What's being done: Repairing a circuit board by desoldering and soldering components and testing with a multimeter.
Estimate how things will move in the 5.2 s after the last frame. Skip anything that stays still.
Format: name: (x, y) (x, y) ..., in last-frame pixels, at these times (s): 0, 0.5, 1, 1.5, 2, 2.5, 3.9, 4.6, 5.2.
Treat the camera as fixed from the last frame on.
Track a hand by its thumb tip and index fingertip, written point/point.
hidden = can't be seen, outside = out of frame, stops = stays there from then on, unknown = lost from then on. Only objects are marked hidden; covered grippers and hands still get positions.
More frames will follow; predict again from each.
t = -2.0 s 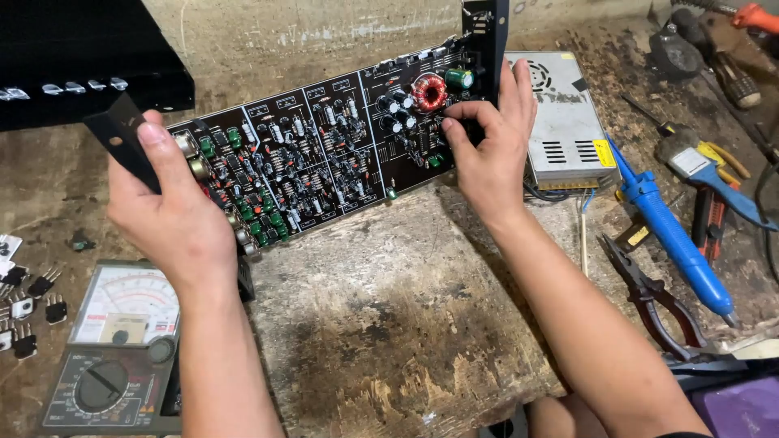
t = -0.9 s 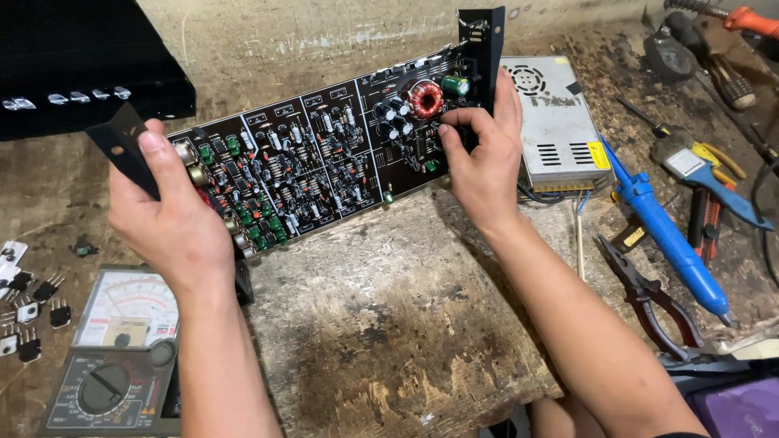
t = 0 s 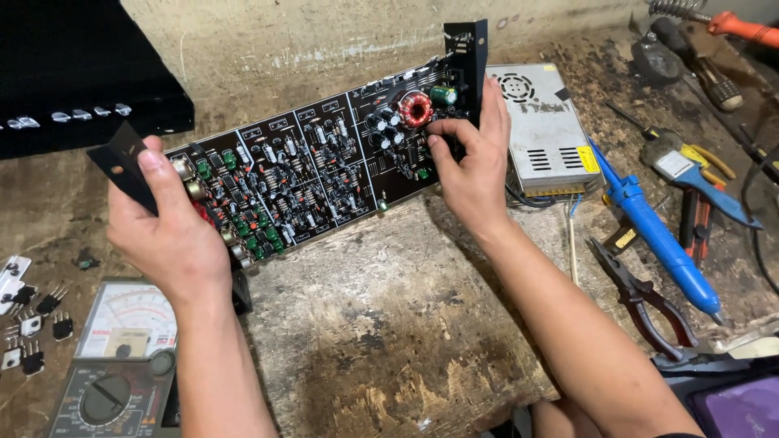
circuit board with black end brackets: (312, 168) (314, 169) (313, 167) (322, 164) (340, 199) (372, 328) (332, 292) (335, 287) (342, 289)
orange and black utility knife: (695, 226) (695, 226) (695, 226) (695, 226) (695, 226) (695, 226) (695, 226) (695, 226) (703, 211)
left hand: (146, 157)/(148, 140) (146, 158)/(151, 139) (147, 156)/(148, 139) (144, 153)/(146, 136) (104, 172)/(112, 140) (447, 383)/(479, 305) (427, 336)/(432, 311) (432, 334)/(426, 348) (446, 338)/(447, 333)
right hand: (431, 137)/(428, 131) (429, 136)/(433, 137) (426, 134)/(436, 131) (457, 132)/(461, 126) (521, 147)/(537, 110) (559, 316)/(606, 279) (479, 410)/(510, 368) (639, 332)/(639, 301) (673, 220)/(718, 208)

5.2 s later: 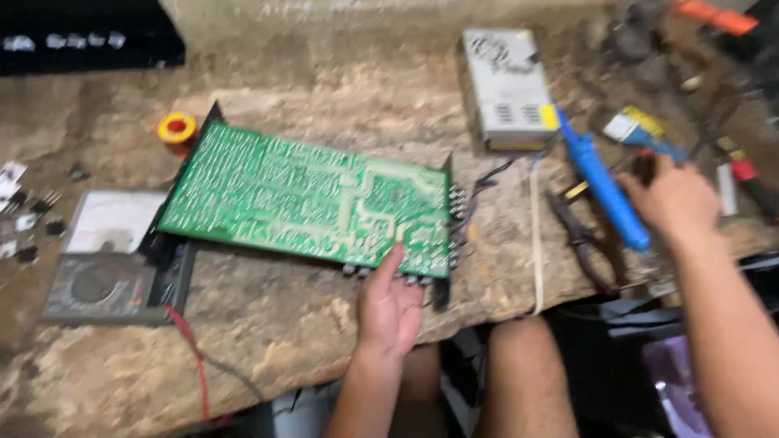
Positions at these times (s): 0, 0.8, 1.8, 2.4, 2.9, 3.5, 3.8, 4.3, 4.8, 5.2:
orange and black utility knife: (645, 167) (590, 187) (520, 199) (505, 219) (506, 217) (508, 223) (509, 221) (511, 215) (506, 224) (506, 226)
left hand: (401, 249)/(403, 250) (399, 251)/(410, 244) (403, 248)/(415, 250) (406, 245)/(411, 261) (401, 241)/(414, 242) (409, 243)/(416, 232) (409, 243)/(412, 240) (407, 246)/(421, 252) (402, 249)/(428, 260) (409, 257)/(429, 260)
right hand: (617, 173)/(658, 165) (583, 194)/(644, 142) (506, 213)/(500, 183) (434, 218)/(424, 194) (433, 223)/(425, 202) (438, 226)/(428, 205) (442, 232)/(427, 207) (436, 233)/(422, 212) (438, 221)/(431, 215) (436, 215)/(428, 208)

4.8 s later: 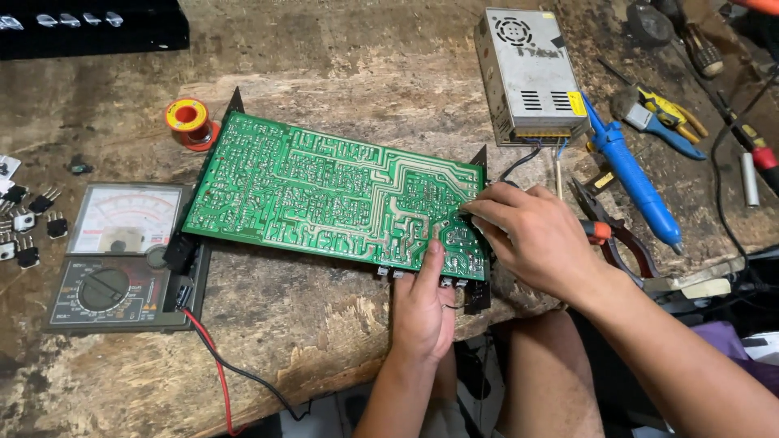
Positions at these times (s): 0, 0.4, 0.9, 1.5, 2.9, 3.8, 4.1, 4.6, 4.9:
left hand: (433, 250)/(457, 260) (435, 256)/(453, 259) (439, 248)/(435, 293) (440, 248)/(434, 282) (440, 246)/(453, 258) (440, 247)/(440, 279) (438, 248)/(443, 282) (438, 248)/(454, 241) (438, 248)/(443, 268)
right hand: (474, 221)/(465, 215) (473, 215)/(462, 207) (469, 220)/(463, 205) (471, 226)/(463, 207) (471, 226)/(458, 199) stops

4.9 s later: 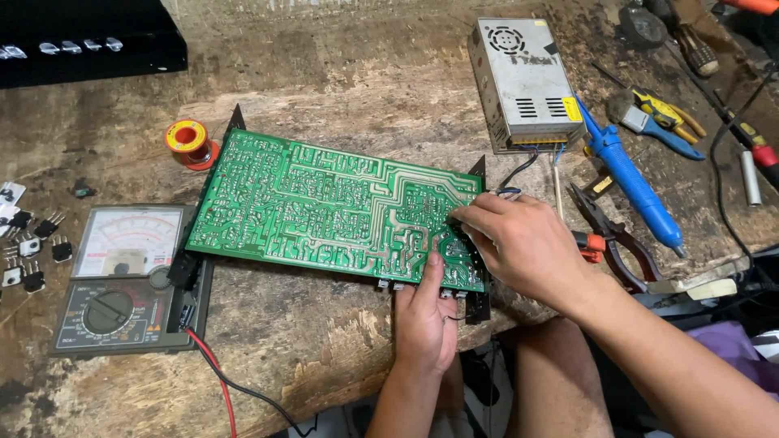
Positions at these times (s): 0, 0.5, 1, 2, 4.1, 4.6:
circuit board with black end brackets: (337, 209) (336, 209) (335, 209) (391, 210) (365, 205) (365, 205)
orange and black utility knife: (540, 236) (539, 236) (536, 235) (669, 151) stops
red and yellow solder spool: (190, 142) (190, 142) (190, 142) (190, 142) (278, 94) (470, 223)
orange-handled soldering iron: (738, 2) (738, 2) (738, 2) (738, 2) hidden (539, 135)
left hand: (439, 258)/(445, 278) (438, 258)/(453, 252) (437, 254)/(456, 246) (509, 231)/(467, 226) (270, 73)/(289, 79) (499, 217)/(493, 219)
right hand: (467, 233)/(456, 211) (466, 231)/(451, 208) (467, 231)/(452, 211) (696, 158)/(709, 118) outside (543, 190)/(565, 174)

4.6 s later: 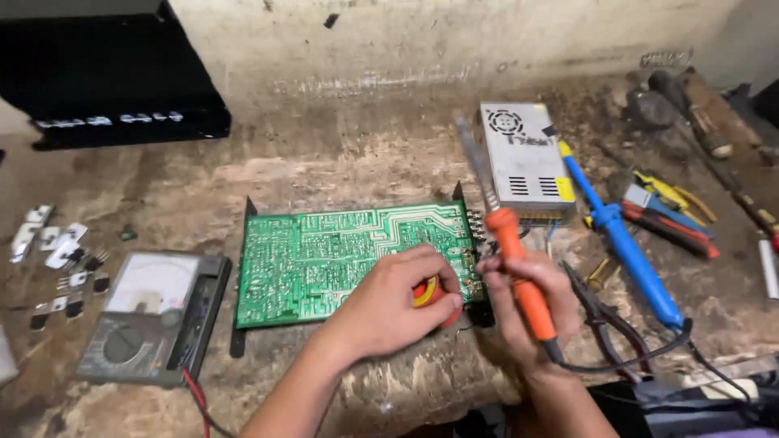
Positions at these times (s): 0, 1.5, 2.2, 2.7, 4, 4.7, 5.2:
red and yellow solder spool: (433, 299) (408, 260) (408, 261) (407, 256) (413, 259) (417, 257) (420, 258)
orange-handled soldering iron: (503, 225) (492, 297) (486, 296) (487, 295) (489, 296) stops
left hand: (455, 299)/(450, 300) (403, 278)/(406, 237) (402, 274)/(407, 238) (398, 271)/(405, 230) (394, 265)/(410, 232) (402, 250)/(413, 225) (409, 250)/(416, 225)
right hand: (495, 278)/(513, 267) (531, 327)/(531, 320) (526, 331)/(531, 321) (526, 330)/(531, 320) (531, 332)/(536, 322) stops

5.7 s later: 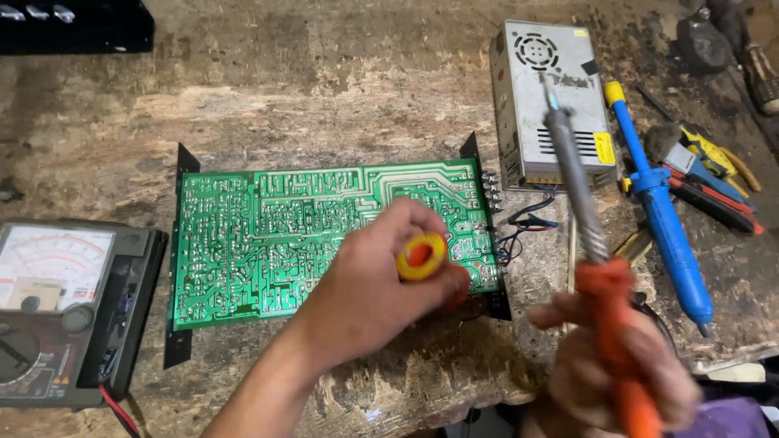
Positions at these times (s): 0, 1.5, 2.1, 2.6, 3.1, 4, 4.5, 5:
red and yellow solder spool: (430, 265) (364, 187) (390, 203) (395, 208) (399, 209) (398, 210) (402, 208) (387, 200)
orange-handled soldering iron: (604, 280) (555, 260) (543, 294) (538, 292) (537, 293) (537, 292) (543, 291) (547, 293)
left hand: (464, 277)/(442, 249) (371, 200)/(360, 154) (370, 206)/(383, 156) (373, 216)/(390, 162) (375, 216)/(392, 163) (375, 215)/(392, 168) (396, 222)/(395, 163) (376, 205)/(381, 155)
right hand: (620, 339)/(556, 322) (573, 351)/(589, 291) (592, 325)/(575, 310) (584, 322)/(579, 310) (583, 320)/(574, 308) (584, 323)/(578, 309) (594, 323)/(585, 312) (597, 323)/(582, 312)

